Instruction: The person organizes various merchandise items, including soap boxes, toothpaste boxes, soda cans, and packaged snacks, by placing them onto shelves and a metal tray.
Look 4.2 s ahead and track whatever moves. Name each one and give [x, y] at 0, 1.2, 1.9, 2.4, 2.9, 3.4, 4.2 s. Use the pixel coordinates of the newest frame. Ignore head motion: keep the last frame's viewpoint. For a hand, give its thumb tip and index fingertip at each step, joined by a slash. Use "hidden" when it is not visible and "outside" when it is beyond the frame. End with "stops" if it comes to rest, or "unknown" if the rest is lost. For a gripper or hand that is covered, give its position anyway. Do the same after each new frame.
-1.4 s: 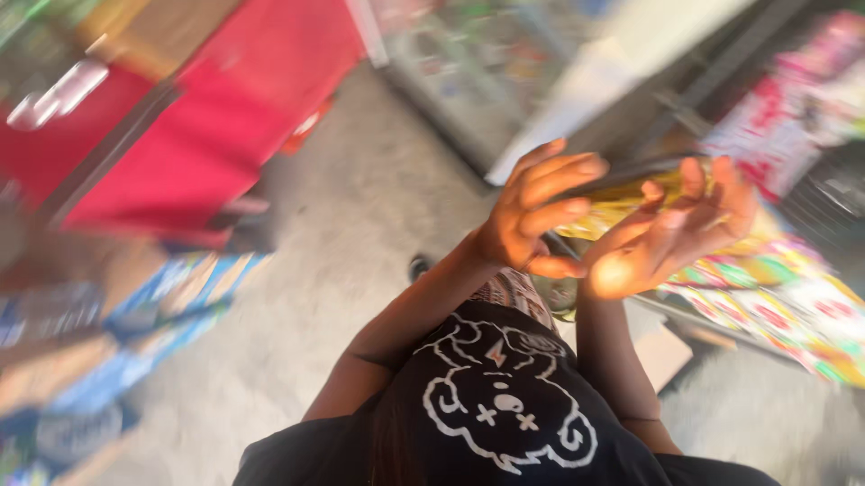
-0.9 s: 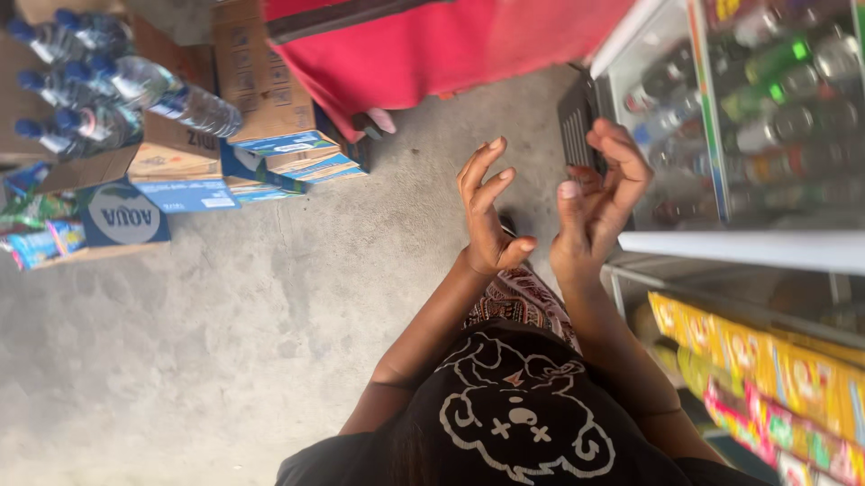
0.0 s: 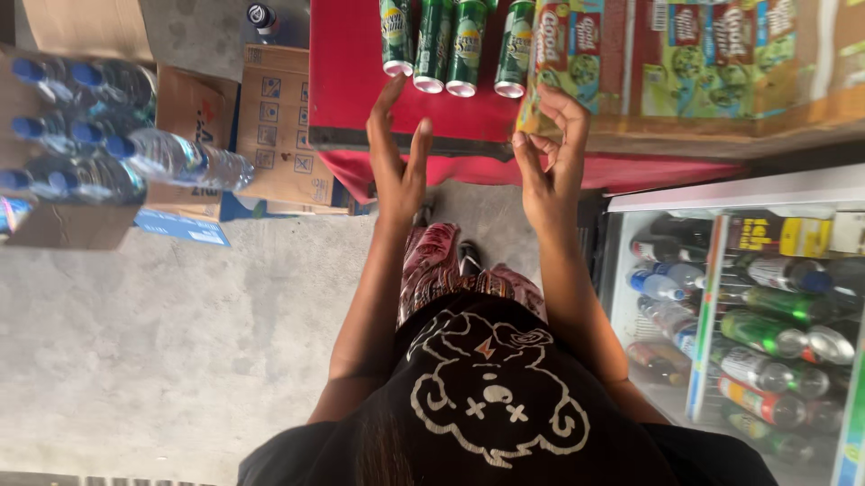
green soda can: [468, 45] outside outside outside outside outside outside
left hand: [430, 124]/[399, 83] [497, 51]/outside outside outside outside outside [401, 49]/[363, 15]
right hand: [518, 133]/[546, 98] outside outside outside outside outside [452, 29]/outside

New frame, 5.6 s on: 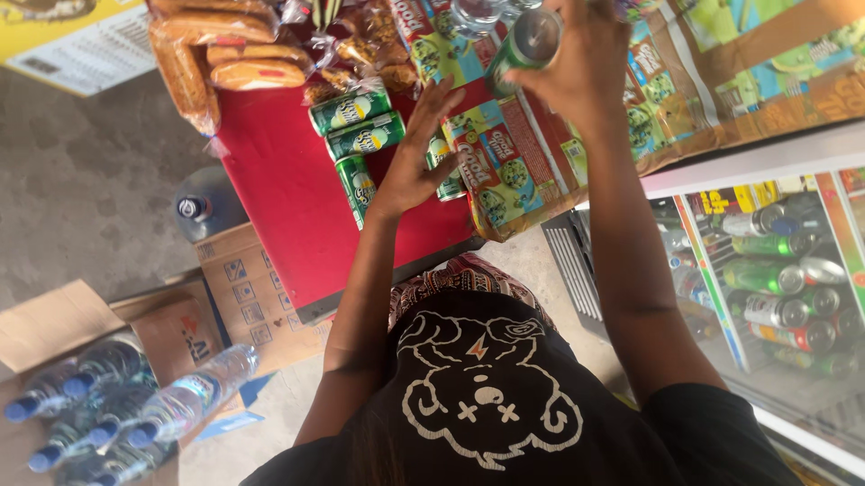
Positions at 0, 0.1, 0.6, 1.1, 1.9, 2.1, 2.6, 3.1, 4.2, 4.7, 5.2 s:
green soda can: [523, 50] [523, 32] [524, 18] [514, 33] stops
green soda can: [357, 189] [357, 189] [357, 189] [357, 189] [394, 162] [424, 141] [603, 42] [586, 40] [574, 48] stops
green soda can: [365, 136] [365, 136] [365, 136] [365, 136] [365, 136] [365, 136] [365, 136] [365, 136] [365, 136] [378, 146] [410, 143]
left hand: [469, 158]/[465, 91] [452, 157]/[446, 91] [409, 148]/[389, 97] [367, 166]/[304, 143] [414, 193]/[376, 155] [440, 176]/[400, 133] [528, 128]/[486, 49] [523, 112]/[481, 52] [361, 170]/[344, 131] [379, 176]/[358, 161] [402, 184]/[394, 147]
right hand: [511, 75]/[549, 8] [513, 59]/outside [520, 26]/outside [412, 140]/[419, 110] [397, 177]/[407, 132] [418, 165]/[440, 114] [581, 54]/[621, 11] [567, 60]/[614, 19] [445, 128]/[464, 95] [442, 148]/[448, 123] [421, 150]/[439, 112]

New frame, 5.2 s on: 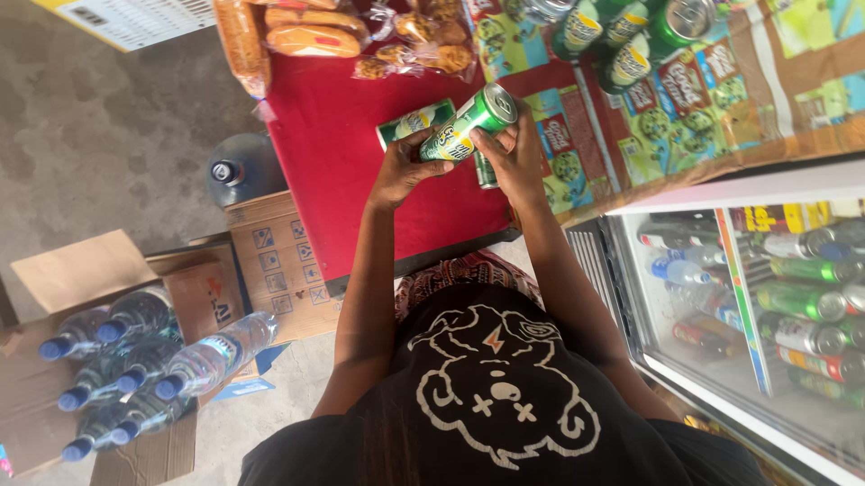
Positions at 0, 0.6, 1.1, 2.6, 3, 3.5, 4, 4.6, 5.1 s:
green soda can: [468, 126] [623, 56] [606, 50] stops
green soda can: [412, 124] [412, 124] [412, 124] [480, 124] [587, 112] [707, 72] [673, 79] hidden hidden
green soda can: [485, 169] [485, 169] [485, 169] [485, 169] [485, 169] [485, 169] [485, 169] [485, 169] [487, 137]
left hand: [451, 167]/[445, 129] [480, 162]/[456, 116] [459, 149]/[423, 104] [458, 151]/[452, 135] [520, 159]/[498, 117] [551, 132]/[532, 74] [535, 123]/[509, 67] [483, 161]/[457, 141] [496, 163]/[467, 140]
right hand: [477, 133]/[499, 96] [596, 72]/[663, 35] [580, 56]/[662, 20] [505, 115]/[522, 88] [598, 117]/[643, 77] [698, 72]/[748, 36] [700, 56]/[737, 46] [586, 121]/[613, 99] [576, 127]/[603, 102]

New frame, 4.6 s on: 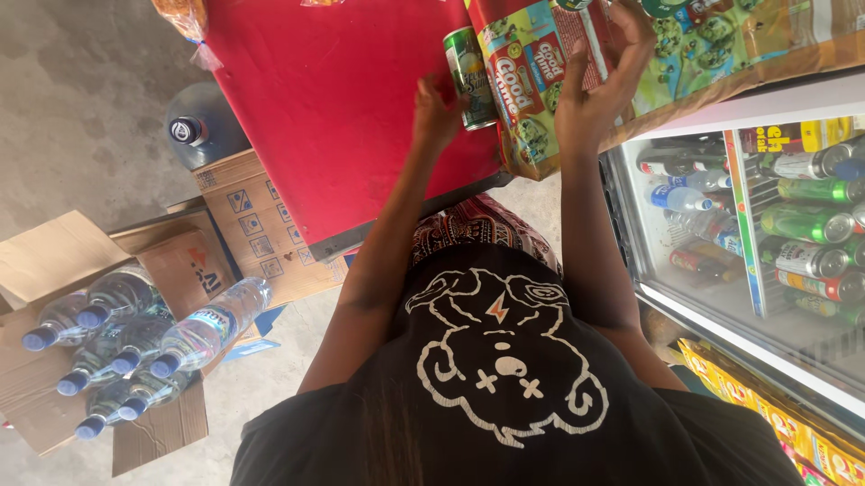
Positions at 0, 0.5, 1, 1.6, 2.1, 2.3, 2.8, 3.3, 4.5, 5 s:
green soda can: [470, 78] [464, 76] [369, 64] [655, 42] outside outside outside outside outside hidden
left hand: [466, 99]/[435, 77] [481, 99]/[447, 74] [430, 75]/[362, 38] [546, 106]/[539, 32] [609, 86]/[619, 2] [623, 76]/outside [628, 54]/outside [610, 26]/outside [484, 120]/[425, 117] [362, 400]/[283, 450]
right hand: [580, 45]/[613, 15] [569, 54]/[600, 19] [507, 54]/[528, 20] [545, 77]/[617, 6] [696, 39]/[784, 8] outside outside outside [563, 75]/[603, 30] [374, 355]/[379, 325]

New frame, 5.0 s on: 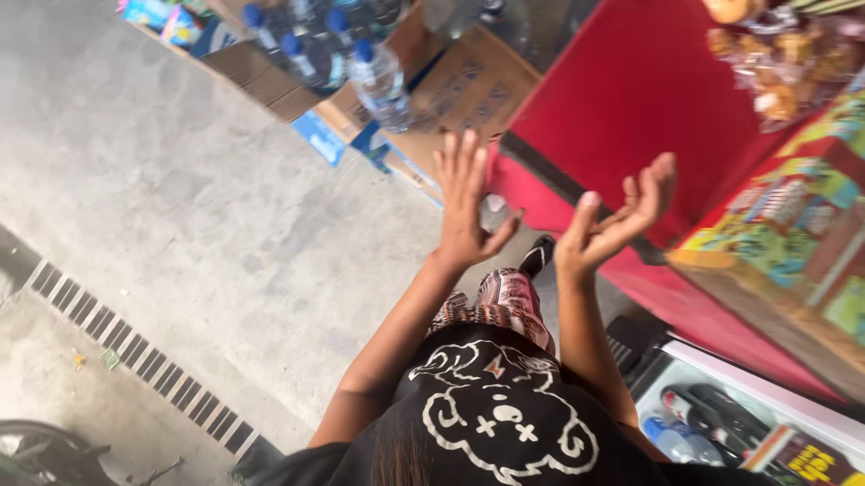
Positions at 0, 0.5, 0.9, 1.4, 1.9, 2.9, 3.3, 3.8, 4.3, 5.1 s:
left hand: [521, 210]/[480, 151] [301, 188]/[215, 153] [146, 72]/[31, 30] outside outside outside outside outside outside outside
right hand: [596, 189]/[653, 170] [349, 152]/[366, 118] [184, 15]/outside outside outside outside outside outside outside outside

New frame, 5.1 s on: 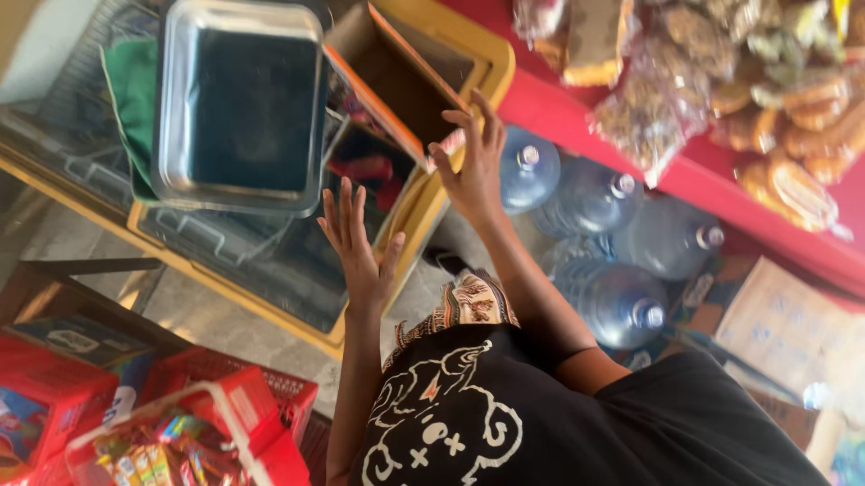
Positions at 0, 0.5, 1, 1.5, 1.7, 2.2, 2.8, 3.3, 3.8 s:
orange and white cardboard box: [400, 85] [398, 92] [392, 24] [297, 66] [261, 117] [195, 210] [184, 176] stops
metal tray: [241, 105] [241, 105] [250, 125] [337, 119] [330, 109] [330, 109] [347, 95] [386, 72] [393, 50]
clear bag of tan flat crackers: [595, 38] [595, 38] [595, 38] [595, 38] [595, 38] [595, 38] [595, 38] [595, 38] [605, 14]
left hand: [403, 233]/[359, 187] [431, 143]/[387, 106] [325, 190]/[305, 170] [381, 214]/[366, 183] [325, 226]/[287, 214] [214, 270]/[203, 265] [195, 243]/[187, 232] [274, 190]/[231, 178] [402, 89]/[364, 65]
right hand: [436, 148]/[447, 115] [466, 96]/[463, 85] [430, 25]/[417, 18] [350, 62]/[337, 50] [327, 117]/[314, 107] [287, 212]/[280, 198] [373, 196]/[350, 175] [478, 126]/[468, 121] [586, 59]/[633, 32]

